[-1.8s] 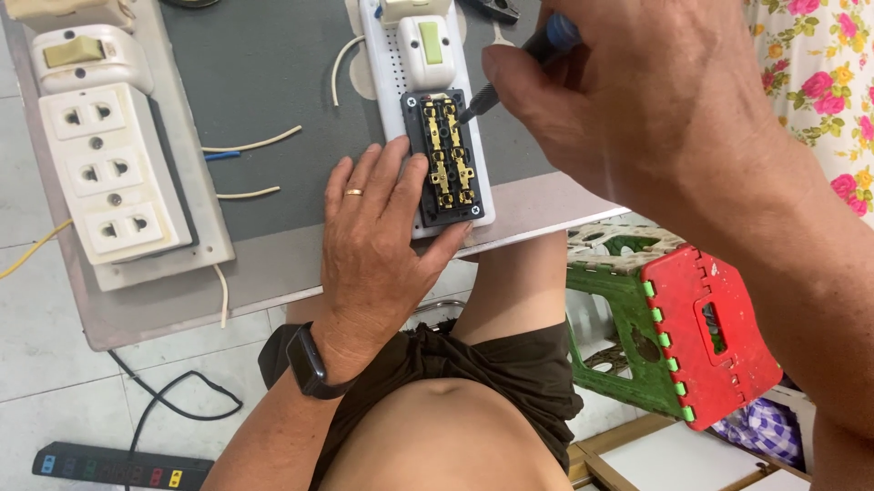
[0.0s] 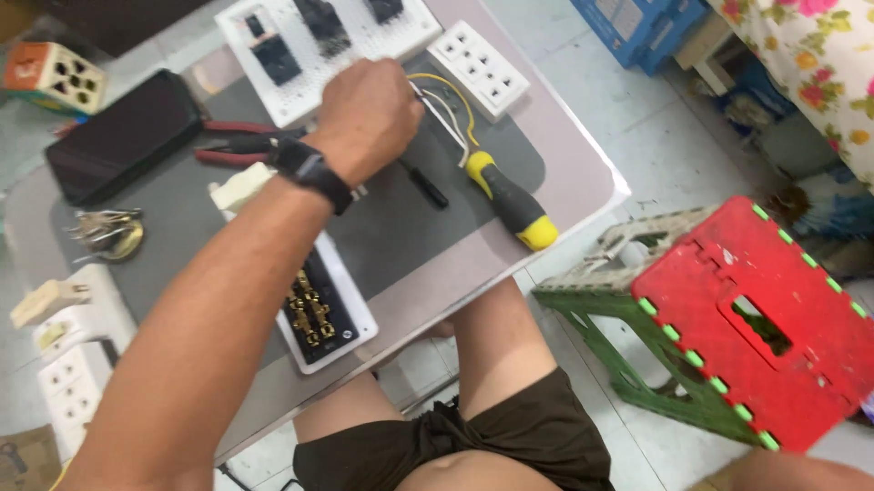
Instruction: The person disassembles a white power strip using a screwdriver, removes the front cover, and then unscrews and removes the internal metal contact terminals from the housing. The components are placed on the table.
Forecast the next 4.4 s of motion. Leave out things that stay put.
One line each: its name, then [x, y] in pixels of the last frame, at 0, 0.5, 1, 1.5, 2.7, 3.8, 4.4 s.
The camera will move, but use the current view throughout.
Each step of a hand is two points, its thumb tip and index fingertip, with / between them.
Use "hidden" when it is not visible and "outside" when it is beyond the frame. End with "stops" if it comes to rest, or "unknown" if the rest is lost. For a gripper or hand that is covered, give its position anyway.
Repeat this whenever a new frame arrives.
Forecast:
slim precision screwdriver with blue cap: hidden [589, 334] [443, 261] [448, 266] stops
brass contact strip: [315, 303] [315, 303] [309, 296] [303, 288] [298, 303] [270, 284] [262, 246]
left hand: [410, 105]/[390, 121] [226, 255]/[238, 235] [318, 333]/[293, 349] [289, 320]/[275, 359] [262, 204]/[232, 218] [261, 311]/[260, 291] [229, 214]/[231, 234]

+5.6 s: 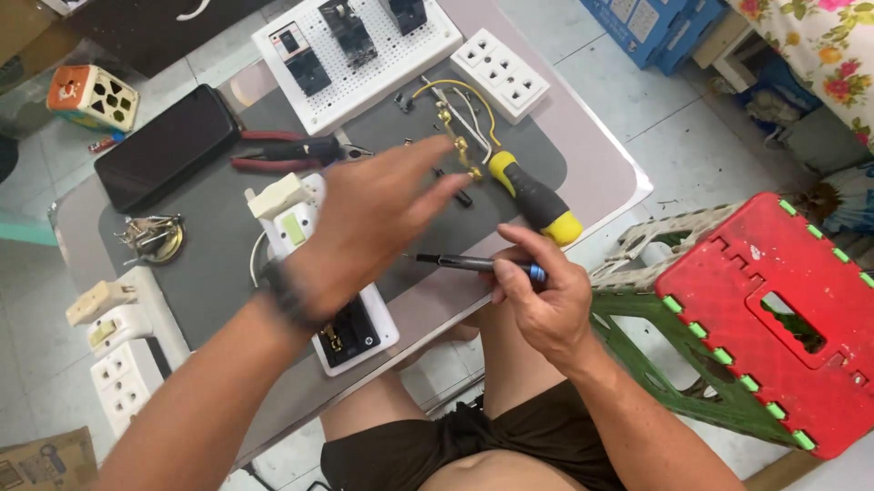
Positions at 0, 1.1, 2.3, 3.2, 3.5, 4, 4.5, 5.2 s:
slim precision screwdriver with blue cap: [475, 263] [297, 279] [272, 282] [256, 298] [245, 304] [242, 302] [271, 277] [225, 295]
left hand: [453, 182]/[437, 156] [359, 359]/[298, 316] [350, 359]/[301, 317] [352, 356]/[299, 321] stops
right hand: [502, 262]/[502, 230] [294, 244]/[283, 235] [250, 281]/[239, 268] [255, 263]/[244, 271] [237, 274]/[218, 278] [231, 268]/[198, 261] [266, 248]/[225, 236] [219, 273]/[170, 274]

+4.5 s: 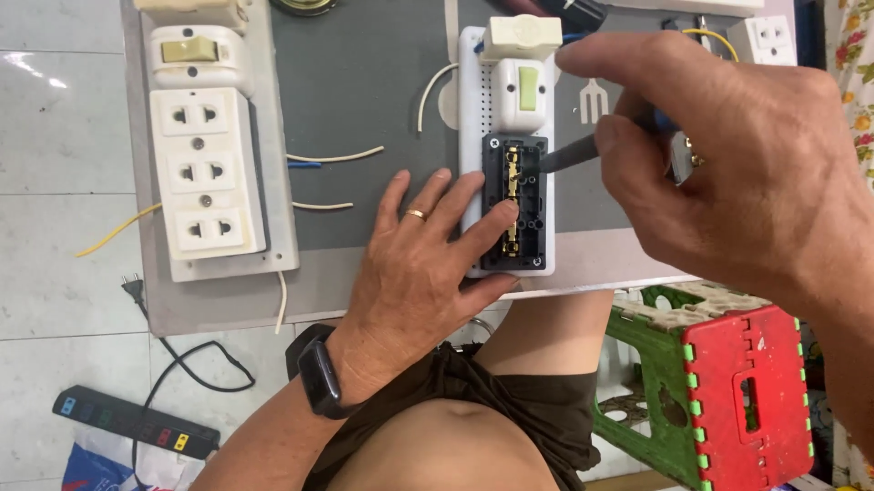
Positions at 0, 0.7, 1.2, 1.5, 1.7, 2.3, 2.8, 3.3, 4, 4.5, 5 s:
slim precision screwdriver with blue cap: [584, 150] [575, 142] [581, 166] [604, 154] [625, 135] [629, 139] [632, 139] [641, 133] hidden hidden [695, 244]
left hand: [513, 274]/[508, 211] [513, 276]/[506, 214] [523, 273]/[514, 215] [515, 279]/[515, 215] [523, 281]/[517, 211] [432, 406]/[428, 420] unknown
right hand: [618, 113]/[573, 60] [591, 110]/[525, 64] [610, 98]/[590, 95] [623, 116]/[594, 72] [573, 135]/[600, 55] [567, 124]/[599, 83] [642, 136]/[583, 43] [642, 135]/[598, 31] [553, 205]/[536, 93] [669, 210]/[677, 126] [724, 235]/[732, 207]

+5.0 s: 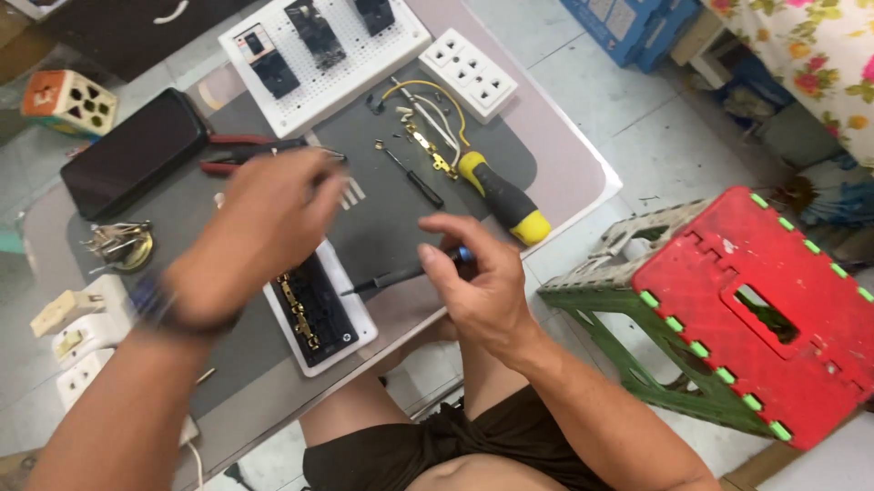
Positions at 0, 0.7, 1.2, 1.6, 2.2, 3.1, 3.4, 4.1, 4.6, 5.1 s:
slim precision screwdriver with blue cap: [407, 273] [410, 248] [280, 322] [271, 325] [235, 321] [239, 321] [230, 318] [217, 343] [209, 328] [200, 360]
left hand: [343, 180]/[331, 197] [290, 352]/[248, 281] [330, 359]/[271, 323] [325, 360]/[270, 324] [326, 360]/[267, 325] [323, 361]/[267, 326] [327, 359]/[269, 324] [325, 362]/[267, 327] [324, 361]/[269, 328] [274, 333]/[267, 331]
right hand: [426, 251]/[420, 226] [440, 231]/[435, 202] [276, 288]/[264, 272] [267, 288]/[249, 276] [219, 285]/[206, 296] [207, 281]/[207, 275] [229, 306]/[198, 303] [206, 309]/[188, 307] [195, 345]/[162, 301] [231, 341]/[130, 335]

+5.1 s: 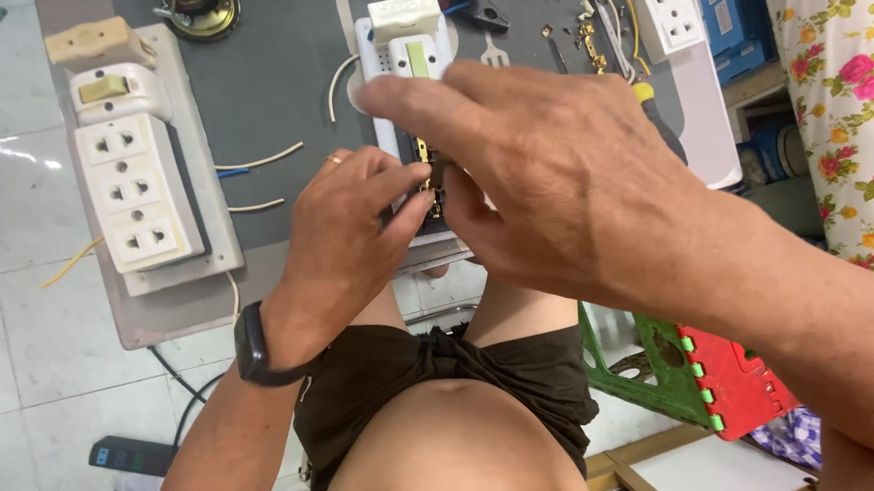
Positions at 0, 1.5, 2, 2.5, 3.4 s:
slim precision screwdriver with blue cap: [440, 170] [570, 162] [554, 168] [558, 148] [558, 154]
left hand: [418, 188]/[420, 181] [594, 42]/[554, 49] outside [453, 237]/[446, 107] [428, 215]/[453, 111]
right hand: [477, 164]/[379, 102] [592, 150]/[588, 136] [568, 160]/[575, 136] [601, 134]/[607, 110] [597, 137]/[603, 115]

